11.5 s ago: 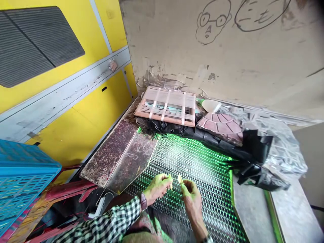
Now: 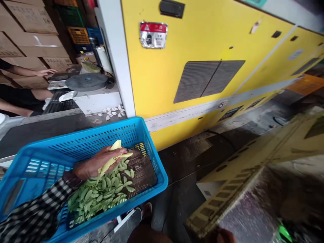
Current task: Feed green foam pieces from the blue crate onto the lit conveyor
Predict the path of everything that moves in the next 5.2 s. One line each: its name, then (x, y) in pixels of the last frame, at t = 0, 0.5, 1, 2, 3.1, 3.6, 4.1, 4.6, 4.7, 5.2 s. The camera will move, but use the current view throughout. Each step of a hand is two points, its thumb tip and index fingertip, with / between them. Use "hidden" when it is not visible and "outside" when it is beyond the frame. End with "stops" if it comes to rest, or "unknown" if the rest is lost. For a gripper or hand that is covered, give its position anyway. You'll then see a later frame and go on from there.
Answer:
bunch of green foam pieces: (114, 158) outside outside outside outside outside outside outside outside outside
left hand: (123, 148)/(125, 152) outside unknown

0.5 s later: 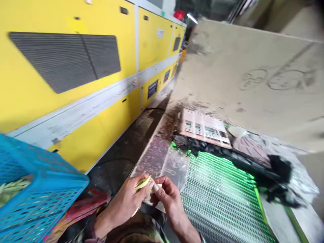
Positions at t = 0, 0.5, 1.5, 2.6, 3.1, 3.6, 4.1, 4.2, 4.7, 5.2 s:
bunch of green foam pieces: (143, 184) (218, 204) (215, 206) (215, 211) (216, 210) (216, 211) (216, 215) (217, 217) stops
green foam leaf: hidden (236, 202) (236, 170) hidden hidden hidden hidden hidden hidden hidden
green foam leaf: hidden hidden (231, 200) (229, 165) hidden hidden hidden hidden hidden hidden
green foam leaf: hidden hidden (225, 206) (230, 182) (230, 182) hidden hidden hidden hidden hidden
green foam leaf: hidden hidden hidden (273, 206) (283, 175) (283, 175) (283, 175) (283, 175) hidden hidden
green foam leaf: hidden hidden hidden hidden (238, 205) (238, 178) (238, 178) (238, 178) (238, 178) hidden
green foam leaf: hidden hidden hidden hidden hidden hidden hidden hidden (231, 202) (230, 183)
left hand: (155, 181)/(153, 188) (232, 201)/(224, 205) (222, 204)/(220, 209) (225, 208)/(219, 207) (226, 211)/(218, 196) (224, 198)/(217, 204) (220, 195)/(215, 204) (222, 196)/(218, 205) (221, 200)/(214, 206) (229, 204)/(221, 206)
right hand: (155, 185)/(153, 188) (238, 207)/(233, 201) (237, 208)/(230, 204) (226, 200)/(223, 203) (225, 200)/(222, 205) (224, 207)/(220, 211) (231, 206)/(225, 207) (229, 210)/(223, 214) (232, 210)/(226, 207) (228, 208)/(220, 211)

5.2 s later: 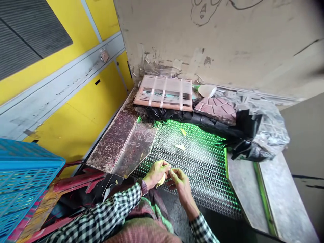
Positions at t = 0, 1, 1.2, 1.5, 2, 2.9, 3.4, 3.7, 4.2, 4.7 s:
bunch of green foam pieces: (162, 176) (160, 156) (159, 159) (163, 167) (159, 166) (163, 166) (161, 168) (162, 168) (164, 170) (163, 164)
green foam leaf: (171, 171) (188, 135) (188, 135) (188, 135) hidden hidden hidden hidden hidden hidden
green foam leaf: hidden (163, 161) (170, 158) (170, 146) (170, 146) hidden hidden hidden hidden hidden
green foam leaf: hidden hidden hidden (170, 162) (184, 158) (184, 158) hidden hidden hidden hidden
green foam leaf: hidden hidden hidden hidden hidden hidden hidden (166, 165) (176, 159) (176, 159)
left hand: (172, 165)/(169, 168) (160, 142)/(159, 147) (165, 147)/(163, 151) (170, 160)/(170, 160) (163, 152)/(163, 157) (168, 156)/(170, 162) (165, 154)/(169, 160) (167, 156)/(169, 163) (170, 156)/(173, 162) (168, 160)/(169, 164)
right hand: (170, 169)/(169, 173) (164, 162)/(164, 169) (172, 162)/(171, 169) (172, 163)/(169, 168) (178, 165)/(176, 169) (167, 165)/(167, 172) (167, 167)/(166, 169) (165, 164)/(166, 168) (168, 169)/(167, 171) (180, 165)/(179, 168)

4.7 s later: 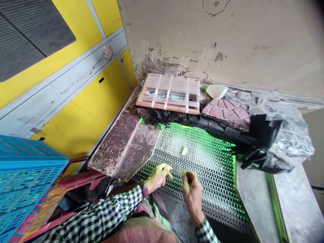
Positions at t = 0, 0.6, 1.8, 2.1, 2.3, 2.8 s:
green foam leaf: (183, 173) (184, 155) hidden hidden hidden hidden
green foam leaf: hidden (172, 178) (182, 141) (182, 141) (182, 141) hidden
green foam leaf: hidden hidden hidden (175, 169) (181, 167) (184, 151)
green foam leaf: hidden hidden hidden (164, 178) (165, 176) (176, 168)
left hand: (170, 166)/(172, 171) (172, 170)/(173, 175) (162, 158)/(164, 156) (165, 162)/(167, 163) (165, 161)/(168, 161) (157, 161)/(159, 160)
right hand: (183, 173)/(182, 176) (174, 174)/(174, 179) (161, 177)/(161, 179) (176, 170)/(175, 173) (181, 172)/(182, 173) (181, 168)/(181, 170)

